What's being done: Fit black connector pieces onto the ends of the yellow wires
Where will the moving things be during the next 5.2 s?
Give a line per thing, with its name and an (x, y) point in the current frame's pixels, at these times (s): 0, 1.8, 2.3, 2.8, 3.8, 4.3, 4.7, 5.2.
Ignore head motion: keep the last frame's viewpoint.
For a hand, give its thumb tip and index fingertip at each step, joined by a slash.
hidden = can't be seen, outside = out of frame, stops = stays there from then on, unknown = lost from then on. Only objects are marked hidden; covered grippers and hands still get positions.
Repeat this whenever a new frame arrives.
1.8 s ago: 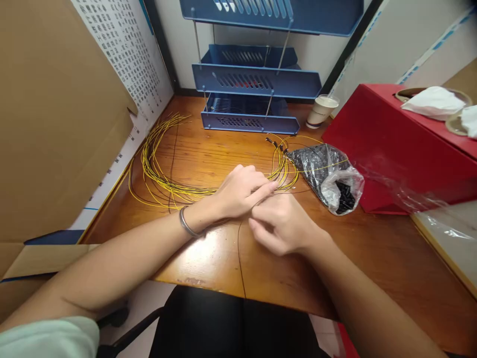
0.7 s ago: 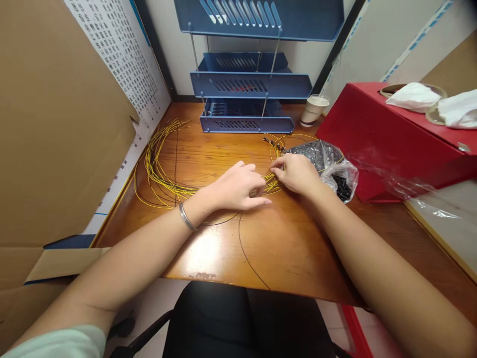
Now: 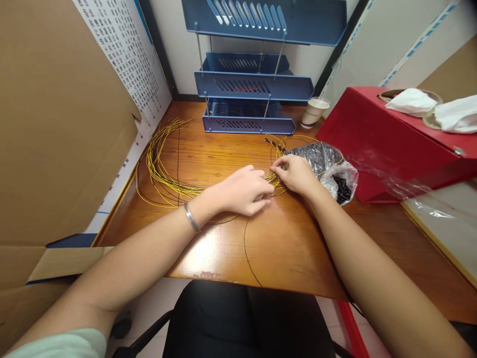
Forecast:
bundle of yellow and black wires: (186, 190) (186, 190) (186, 190) (186, 190) (186, 190) (237, 189) (226, 190) (224, 189)
single yellow wire: hidden (245, 245) (273, 233) (272, 219) stops
single black wire: (245, 237) (220, 222) (220, 222) (220, 222) (220, 222) (220, 222) (208, 218) (196, 205)
left hand: (267, 202)/(258, 203) (194, 114)/(183, 112) (268, 172)/(260, 173) (261, 198)/(256, 184) (257, 200)/(248, 188) (244, 214)/(242, 188) (224, 203)/(223, 184) (218, 198)/(217, 186)
right hand: (273, 168)/(272, 170) (399, 276)/(392, 271) (297, 155)/(293, 158) (290, 193)/(289, 191) (275, 189)/(276, 181) (263, 190)/(262, 183) stops

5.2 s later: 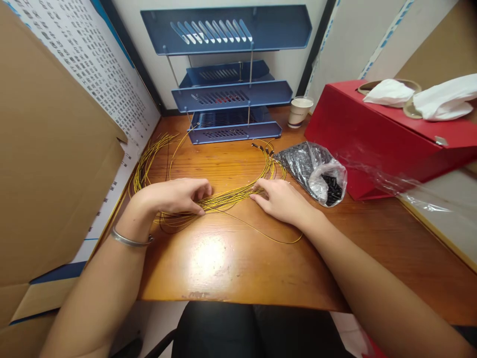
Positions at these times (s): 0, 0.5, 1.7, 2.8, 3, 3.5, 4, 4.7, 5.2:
bundle of yellow and black wires: (209, 203) (195, 210) (184, 209) stops
single yellow wire: (257, 230) (257, 230) (268, 231) (267, 194) (260, 184) (262, 184) (269, 193) (276, 158) (291, 151)
left hand: (205, 212)/(206, 199) (219, 201)/(214, 197) (272, 196)/(273, 194) (269, 200)/(272, 219) (259, 189)/(259, 215) (265, 193)/(263, 216) (271, 204)/(269, 224) (265, 197)/(256, 217) (262, 195)/(259, 210)
right hand: (254, 195)/(255, 192) (257, 178)/(259, 191) (269, 169)/(260, 176) (260, 169)/(255, 169) (254, 174)/(246, 179) (261, 170)/(251, 169) (272, 168)/(261, 168) (265, 178)/(258, 175) (270, 173)/(266, 178)

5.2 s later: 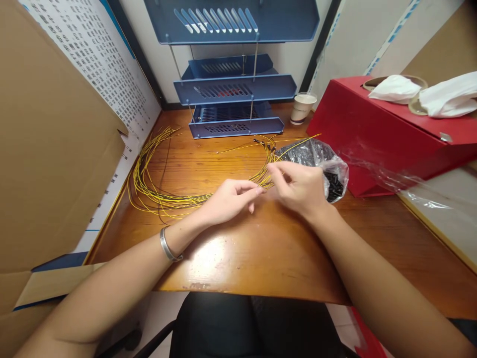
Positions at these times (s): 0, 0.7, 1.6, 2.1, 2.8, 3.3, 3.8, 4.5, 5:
single yellow wire: (294, 145) (327, 140) (320, 164) (331, 153) (308, 142) stops
small black connector piece: hidden hidden hidden hidden hidden (276, 159) (265, 172) (258, 177) (259, 180)
left hand: (264, 189)/(260, 204) (266, 190)/(265, 205) (246, 158)/(237, 164) (233, 151)/(239, 158) (262, 178)/(269, 180) (262, 178)/(265, 186) (260, 179)/(261, 188) (259, 177)/(258, 188) (258, 180)/(257, 190)
right hand: (273, 167)/(268, 172) (290, 156)/(286, 153) (345, 176)/(339, 174) (335, 186)/(332, 186) (345, 153)/(342, 155) (276, 156)/(277, 165) (267, 168)/(264, 174) (258, 176)/(260, 180) (257, 177)/(262, 182)

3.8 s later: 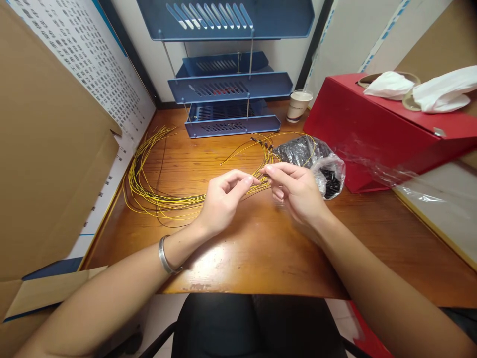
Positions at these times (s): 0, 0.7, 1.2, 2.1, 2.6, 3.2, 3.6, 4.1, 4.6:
small black connector piece: (263, 170) (257, 176) (257, 178) hidden hidden (266, 166) (258, 177) (257, 182) (256, 181)
left hand: (258, 177)/(260, 187) (257, 176)/(257, 187) (256, 179)/(256, 189) (257, 181)/(255, 191) (256, 179)/(254, 190) (256, 176)/(252, 187) (256, 180)/(252, 189) (259, 186)/(257, 194) (258, 183)/(253, 194)
right hand: (265, 166)/(262, 172) (256, 175)/(258, 179) (256, 176)/(260, 180) (253, 179)/(258, 183) (252, 182)/(255, 181) (267, 160)/(265, 168) (258, 171)/(265, 184) (256, 177)/(264, 191) (254, 179)/(260, 187)

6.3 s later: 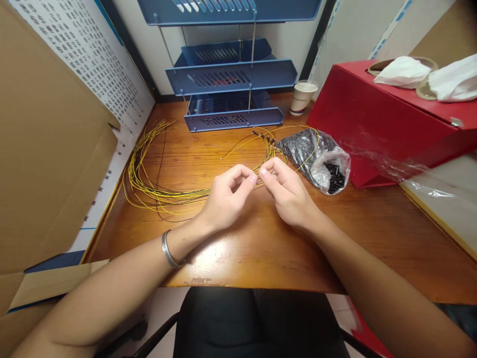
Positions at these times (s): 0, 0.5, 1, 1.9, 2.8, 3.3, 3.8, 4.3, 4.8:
single yellow wire: (313, 129) (313, 129) (312, 130) (312, 131) (311, 134) (310, 134) (307, 137) (306, 138) (304, 140)
left hand: (258, 176)/(254, 187) (260, 179)/(255, 190) (261, 183)/(255, 192) (263, 187)/(259, 195) (264, 186)/(258, 197) (262, 188)/(259, 197) (263, 194)/(263, 198) (264, 195)/(260, 202) (264, 195)/(258, 204)
right hand: (259, 170)/(263, 182) (257, 173)/(261, 188) (261, 165)/(279, 189) (251, 177)/(269, 196) (255, 173)/(269, 195) (248, 184)/(268, 195) (250, 180)/(272, 198) (254, 182)/(276, 199) (253, 183)/(275, 200)

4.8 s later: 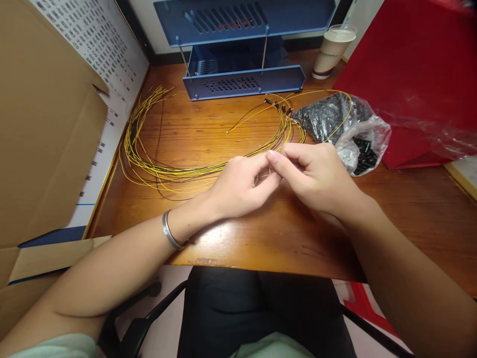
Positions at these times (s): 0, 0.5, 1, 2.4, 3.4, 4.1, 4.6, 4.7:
single yellow wire: (346, 94) (343, 99) (346, 97) (357, 83) (366, 76) (364, 82) stops
left hand: (279, 173)/(270, 184) (278, 178)/(273, 188) (278, 176)/(271, 188) (277, 161)/(263, 176) (256, 138)/(246, 152) (255, 143)/(246, 155) stops
right hand: (266, 156)/(292, 179) (262, 160)/(296, 181) (261, 157)/(293, 179) (271, 139)/(276, 168) (256, 147)/(256, 135) (255, 146)/(255, 153) (259, 142)/(256, 155) (259, 142)/(257, 155)

